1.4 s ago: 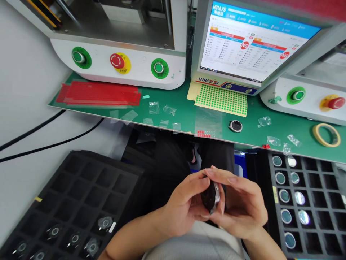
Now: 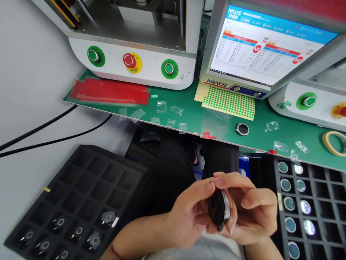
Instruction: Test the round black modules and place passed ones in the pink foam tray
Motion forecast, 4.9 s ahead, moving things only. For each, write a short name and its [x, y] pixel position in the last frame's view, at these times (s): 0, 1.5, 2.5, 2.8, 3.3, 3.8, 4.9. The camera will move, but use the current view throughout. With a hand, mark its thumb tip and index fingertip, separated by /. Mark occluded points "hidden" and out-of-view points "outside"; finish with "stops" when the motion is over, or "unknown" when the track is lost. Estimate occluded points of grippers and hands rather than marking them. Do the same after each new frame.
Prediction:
round black watch module: [219, 207] [250, 129] [252, 131] [252, 131] [252, 131] [245, 132] [232, 117]
round black watch module: [243, 129] [259, 139] [237, 150] [246, 172] [243, 175] [222, 106] [214, 110]
left hand: [216, 180]/[228, 210] [247, 132]/[253, 127] [268, 151]/[264, 150] [267, 179]/[292, 172] [271, 182]/[274, 173] [237, 94]/[240, 100] unknown
right hand: [216, 230]/[247, 206] [266, 141]/[280, 131] [281, 156]/[261, 129] [295, 181]/[283, 154] [294, 187]/[291, 151] [247, 136]/[255, 124] unknown

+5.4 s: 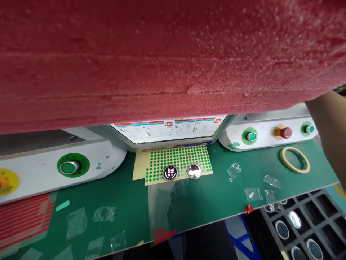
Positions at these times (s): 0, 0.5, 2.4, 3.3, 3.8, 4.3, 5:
round black watch module: [194, 171] [194, 171] [195, 171] [291, 82] [289, 83] stops
round black watch module: hidden [42, 212] [142, 192] [142, 192] [142, 192] [142, 192] [128, 259]
round black watch module: hidden [302, 149] hidden [222, 187] stops

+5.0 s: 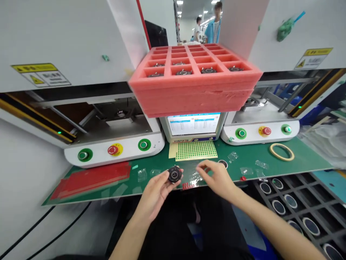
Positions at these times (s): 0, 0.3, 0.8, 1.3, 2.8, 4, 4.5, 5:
round black watch module: [175, 174] [192, 221] outside outside [191, 220] [190, 171] [191, 174] [191, 174]
round black watch module: [223, 165] [223, 165] [223, 165] [223, 165] [223, 165] [216, 174] [208, 211] [212, 234]
left hand: [172, 171]/[180, 169] [193, 223]/[196, 212] outside/[214, 247] outside/[213, 245] [191, 221]/[193, 210] [190, 178]/[194, 173] [214, 212]/[214, 209] [214, 236]/[217, 224]
right hand: [196, 166]/[196, 169] [205, 218]/[203, 219] [218, 251]/[218, 253] [220, 255]/[217, 254] [240, 179]/[239, 182] [219, 181]/[223, 170] [218, 223]/[219, 204] [221, 231]/[221, 229]

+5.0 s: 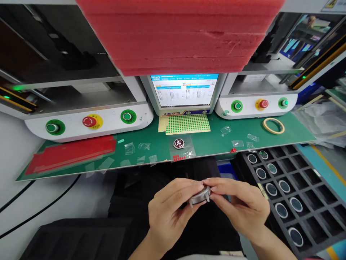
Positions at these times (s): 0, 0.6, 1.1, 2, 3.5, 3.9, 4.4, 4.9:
round black watch module: [179, 143] [179, 143] [179, 143] [179, 143] [175, 144] [226, 59] outside hidden
round black watch module: [200, 196] [203, 203] [202, 203] [196, 197] [150, 157] [97, 98] outside hidden
left hand: [202, 198]/[205, 188] [204, 208]/[208, 195] [204, 206]/[209, 193] [200, 199]/[201, 188] [153, 152]/[154, 153] [98, 84]/[119, 99] outside outside
right hand: [209, 194]/[209, 193] [212, 205]/[214, 203] [213, 202]/[213, 203] [213, 196]/[207, 201] [176, 150]/[173, 142] [233, 31]/[211, 53] outside outside

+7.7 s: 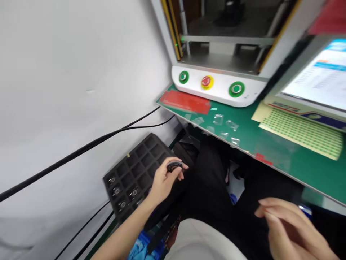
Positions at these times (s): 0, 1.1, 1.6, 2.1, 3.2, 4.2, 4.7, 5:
round black watch module: [175, 167] [272, 222] [272, 219] [265, 197] [265, 203] [281, 223] [291, 234] [292, 235]
left hand: [180, 165]/[179, 162] [273, 243]/[291, 206] [271, 238]/[290, 204] [275, 216]/[277, 181] [274, 206]/[283, 209] [284, 197]/[297, 230] [300, 204]/[305, 238] [300, 207]/[308, 238]
right hand: [260, 213]/[263, 214] [291, 235]/[297, 243] [287, 229]/[291, 239] [304, 217]/[296, 215] [285, 210]/[281, 192] [267, 237]/[318, 213] outside/[329, 227] [286, 259]/[330, 237]

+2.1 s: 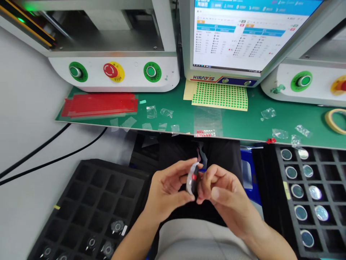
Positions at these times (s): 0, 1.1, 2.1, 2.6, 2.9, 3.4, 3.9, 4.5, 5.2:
round black watch module: [193, 181] [197, 185] [205, 201] [212, 207] [214, 207] [213, 203] [201, 150] [200, 110] [202, 111]
left hand: [196, 201]/[196, 161] [200, 186]/[208, 183] [194, 181]/[211, 205] [203, 182]/[218, 207] [206, 184]/[220, 206] [207, 184]/[220, 205] [208, 138]/[206, 150] [203, 110]/[201, 107] [200, 136]/[200, 142]
right hand: [212, 190]/[214, 186] [204, 187]/[198, 172] [198, 221]/[213, 185] [208, 240]/[223, 193] [209, 238]/[228, 199] [207, 234]/[226, 198] [216, 169]/[221, 156] [220, 156]/[218, 155] [206, 131]/[202, 134]

